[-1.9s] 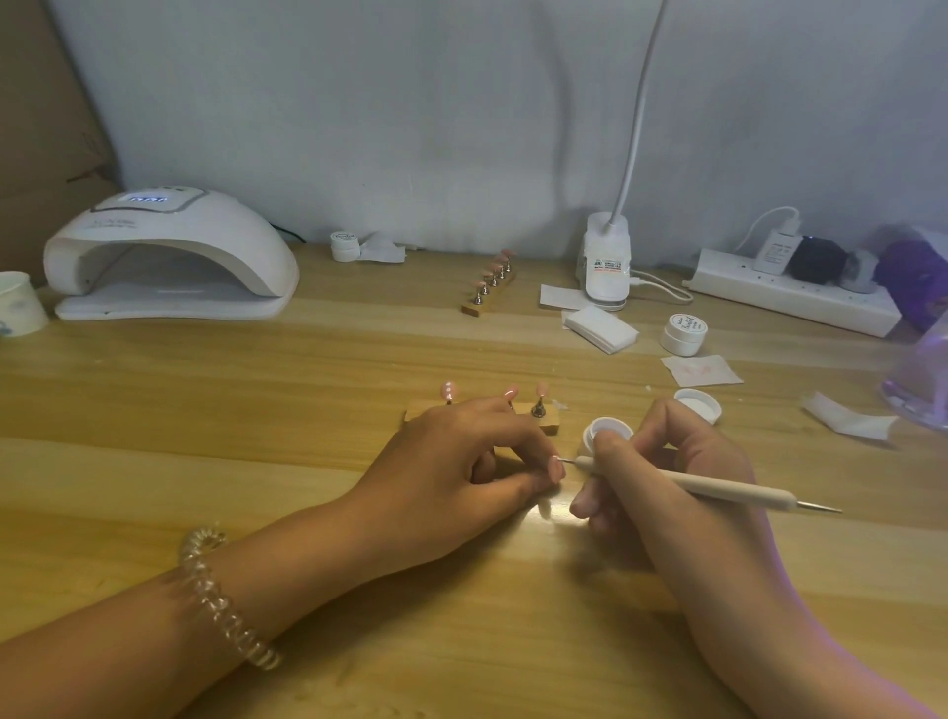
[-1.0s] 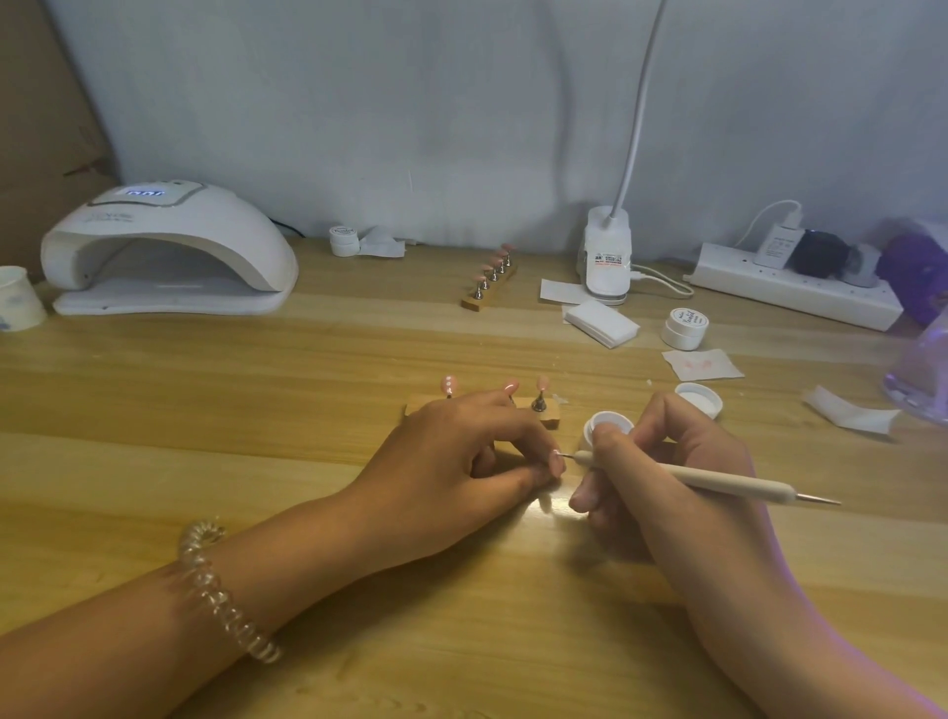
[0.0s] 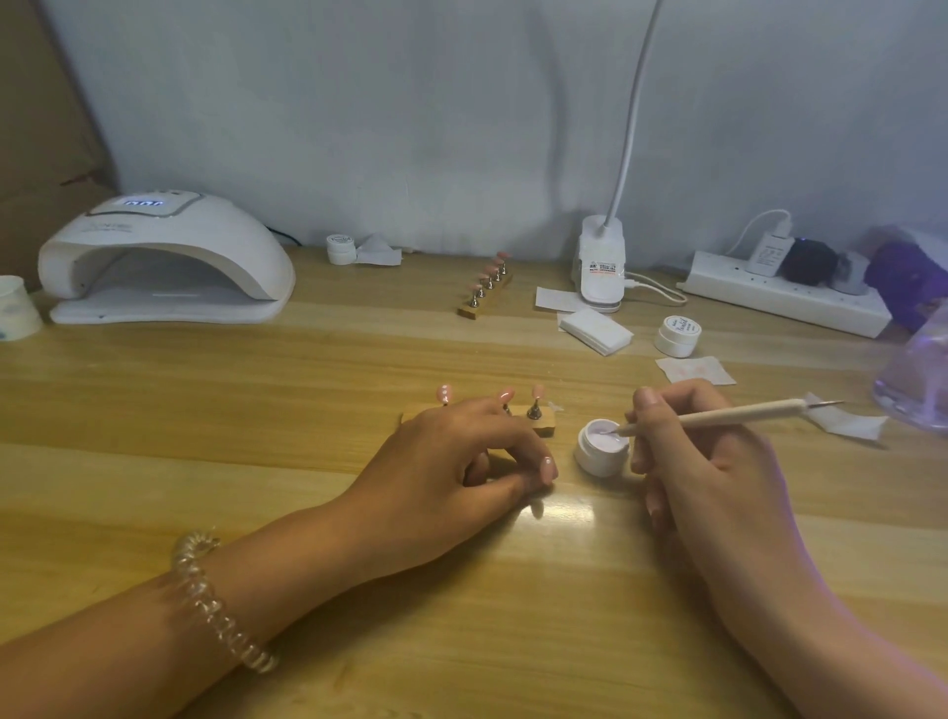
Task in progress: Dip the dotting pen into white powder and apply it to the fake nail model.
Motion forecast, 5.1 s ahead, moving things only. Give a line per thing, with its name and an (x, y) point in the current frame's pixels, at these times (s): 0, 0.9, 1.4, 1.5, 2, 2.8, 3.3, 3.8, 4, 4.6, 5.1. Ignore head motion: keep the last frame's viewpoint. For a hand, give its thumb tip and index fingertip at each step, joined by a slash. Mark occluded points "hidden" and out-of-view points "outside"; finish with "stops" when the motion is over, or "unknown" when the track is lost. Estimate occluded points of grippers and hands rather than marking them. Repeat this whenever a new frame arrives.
white dotting pen: (717, 418) (737, 470) (692, 487) (692, 485) (693, 486) (717, 420) (714, 420) (716, 426) (713, 437) (707, 437) (726, 435)
left hand: (544, 480)/(549, 478) (542, 481)/(551, 478) (547, 482)/(555, 480) (547, 483)/(554, 480) (546, 485)/(552, 480) (545, 472)/(550, 471) (548, 465)/(560, 467) (554, 466)/(563, 464) (550, 465)/(555, 465) stops
right hand: (642, 385)/(633, 425) (631, 401)/(655, 433) (587, 438)/(625, 472) (586, 434)/(626, 476) (592, 427)/(632, 470) (646, 379)/(630, 422) (648, 379)/(652, 413) (640, 392)/(660, 432) (635, 408)/(668, 445) (632, 404)/(660, 442) (655, 384)/(673, 427)

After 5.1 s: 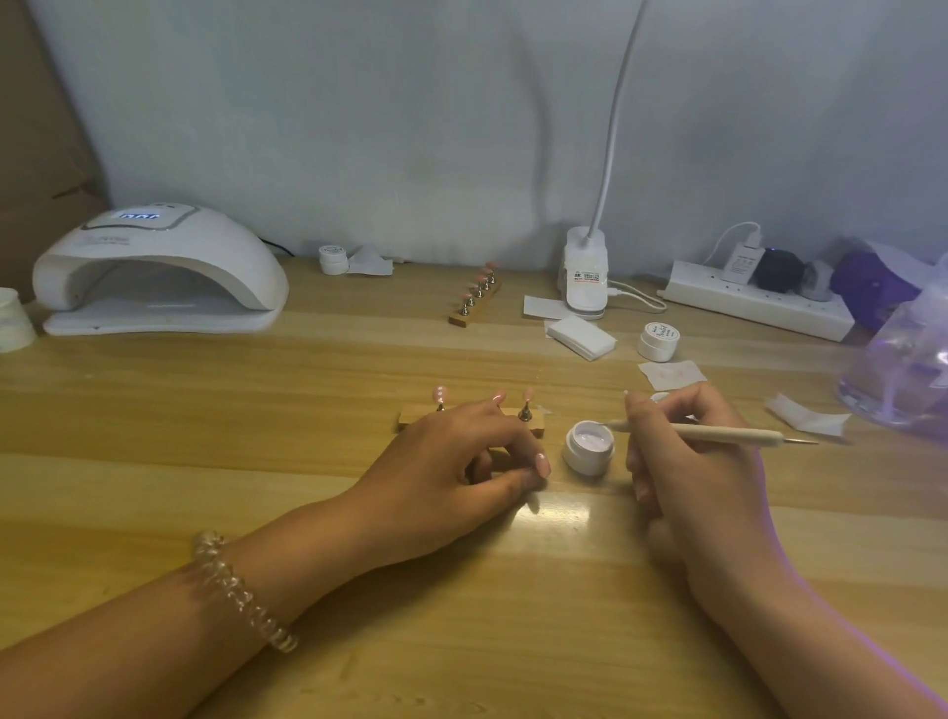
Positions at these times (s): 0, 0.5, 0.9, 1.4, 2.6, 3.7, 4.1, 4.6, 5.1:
white dotting pen: (701, 433) (675, 472) (666, 473) (667, 472) (737, 456) (685, 467) (664, 475) stops
right hand: (636, 386)/(652, 427) (576, 436)/(618, 464) (570, 445)/(609, 466) (569, 444)/(607, 467) (639, 393)/(663, 425) (591, 409)/(621, 443) (575, 448)/(612, 476) (577, 444)/(615, 469) (583, 439)/(618, 464)

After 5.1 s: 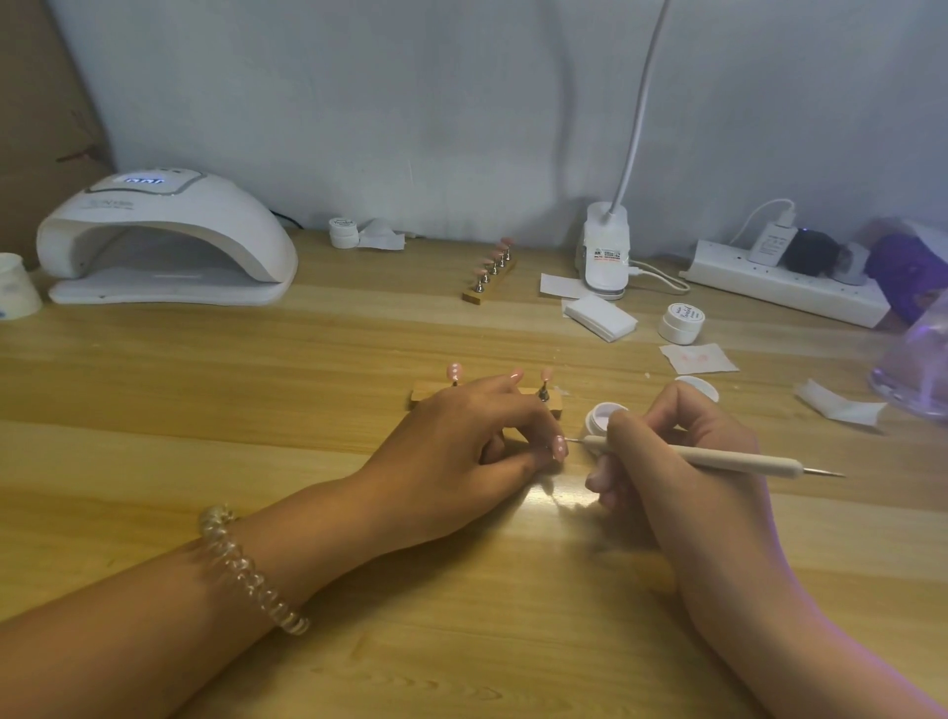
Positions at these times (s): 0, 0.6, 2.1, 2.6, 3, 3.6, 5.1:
white dotting pen: (701, 458) (743, 451) (741, 427) (737, 440) (697, 466) (694, 465) (759, 429)
right hand: (607, 421)/(645, 448) (648, 389)/(680, 426) (653, 403)/(686, 430) (654, 362)/(659, 398) (595, 441)/(626, 468) (591, 439)/(633, 462) (661, 396)/(692, 428)

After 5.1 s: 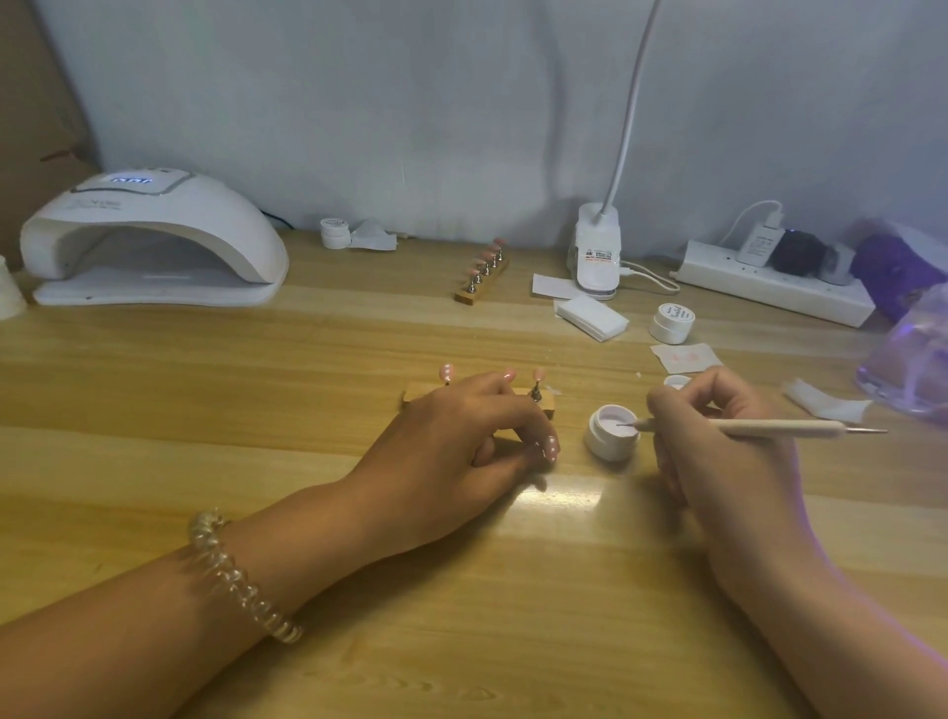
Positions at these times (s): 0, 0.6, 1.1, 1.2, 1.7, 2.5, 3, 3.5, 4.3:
white dotting pen: (748, 427) (753, 434) (687, 461) (685, 461) (687, 460) (762, 438) (754, 439) (747, 435) (728, 388)
pink fake nail on metal peg: (550, 449) (550, 445) (549, 446) (549, 446) (550, 445) (477, 359) (481, 375) stops
pink fake nail on metal peg: (507, 375) (507, 375) (507, 375) (507, 375) (507, 375) (507, 375) (507, 375) (507, 377) (568, 452)
left hand: (550, 452)/(555, 447) (547, 450)/(553, 443) (540, 448)/(551, 445) (538, 449)/(552, 444) (541, 449)/(550, 444) (479, 373)/(481, 368) (492, 389)/(485, 382) (510, 382)/(510, 377) (560, 466)/(555, 461)
right hand: (652, 395)/(682, 426) (648, 369)/(682, 410) (582, 440)/(618, 462) (585, 441)/(620, 462) (590, 434)/(627, 461) (674, 371)/(694, 416) (663, 379)/(684, 418) (658, 374)/(677, 416) (665, 349)/(639, 394)

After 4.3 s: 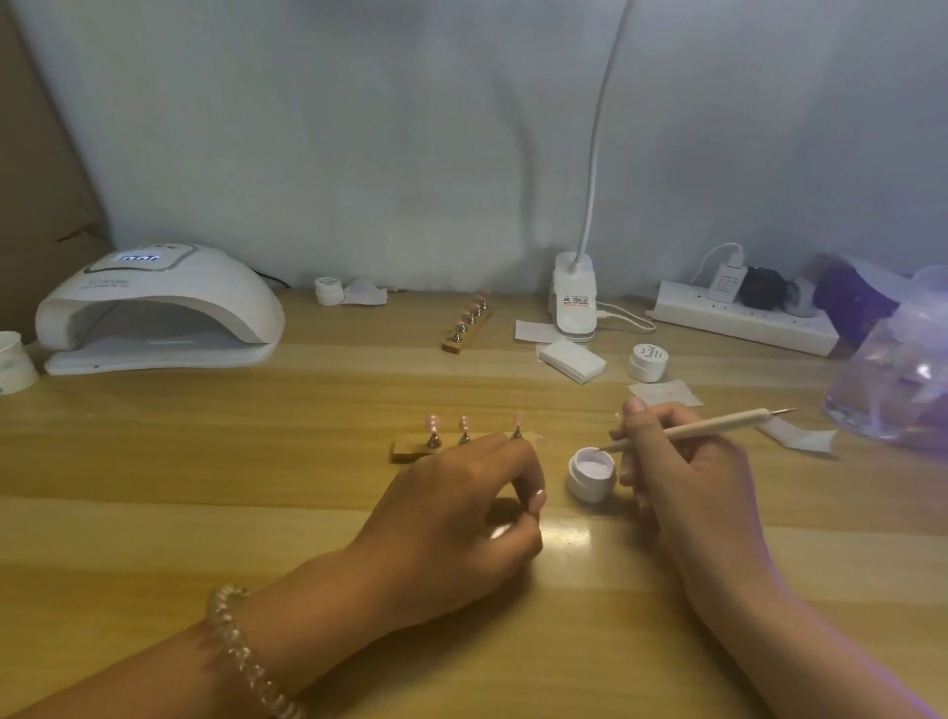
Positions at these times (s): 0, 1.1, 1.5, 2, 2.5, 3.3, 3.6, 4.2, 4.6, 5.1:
white dotting pen: (692, 430) (719, 439) (677, 492) (654, 497) (649, 496) (649, 496) (651, 494) (721, 434) (693, 440) (689, 442)
right hand: (632, 395)/(612, 438) (665, 380)/(658, 404) (580, 443)/(618, 472) (567, 475)/(604, 492) (561, 474)/(594, 493) (563, 474)/(593, 491) (566, 469)/(596, 489) (638, 391)/(625, 432) (621, 409)/(633, 443) (615, 424)/(636, 458)

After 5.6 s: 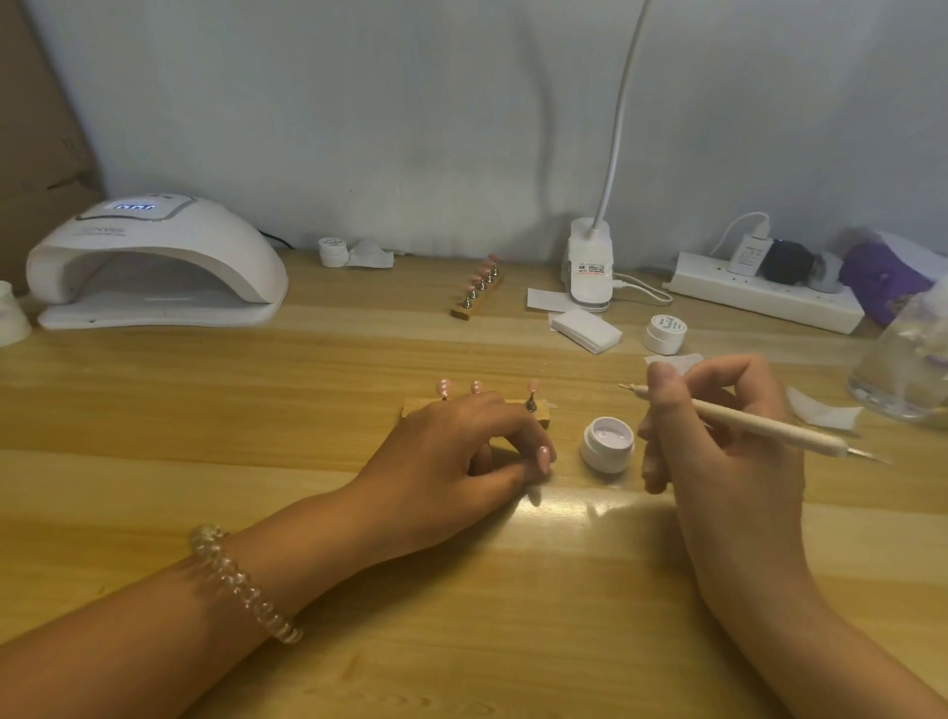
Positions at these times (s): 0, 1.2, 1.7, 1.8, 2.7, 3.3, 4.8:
white dotting pen: (748, 422) (692, 459) (719, 434) (712, 435) (753, 438) (669, 470) (746, 442)
right hand: (663, 360)/(684, 396) (601, 409)/(637, 446) (634, 414)/(664, 435) (633, 412)/(662, 436) (678, 346)/(691, 382) (582, 448)/(617, 462) (658, 390)/(688, 417)

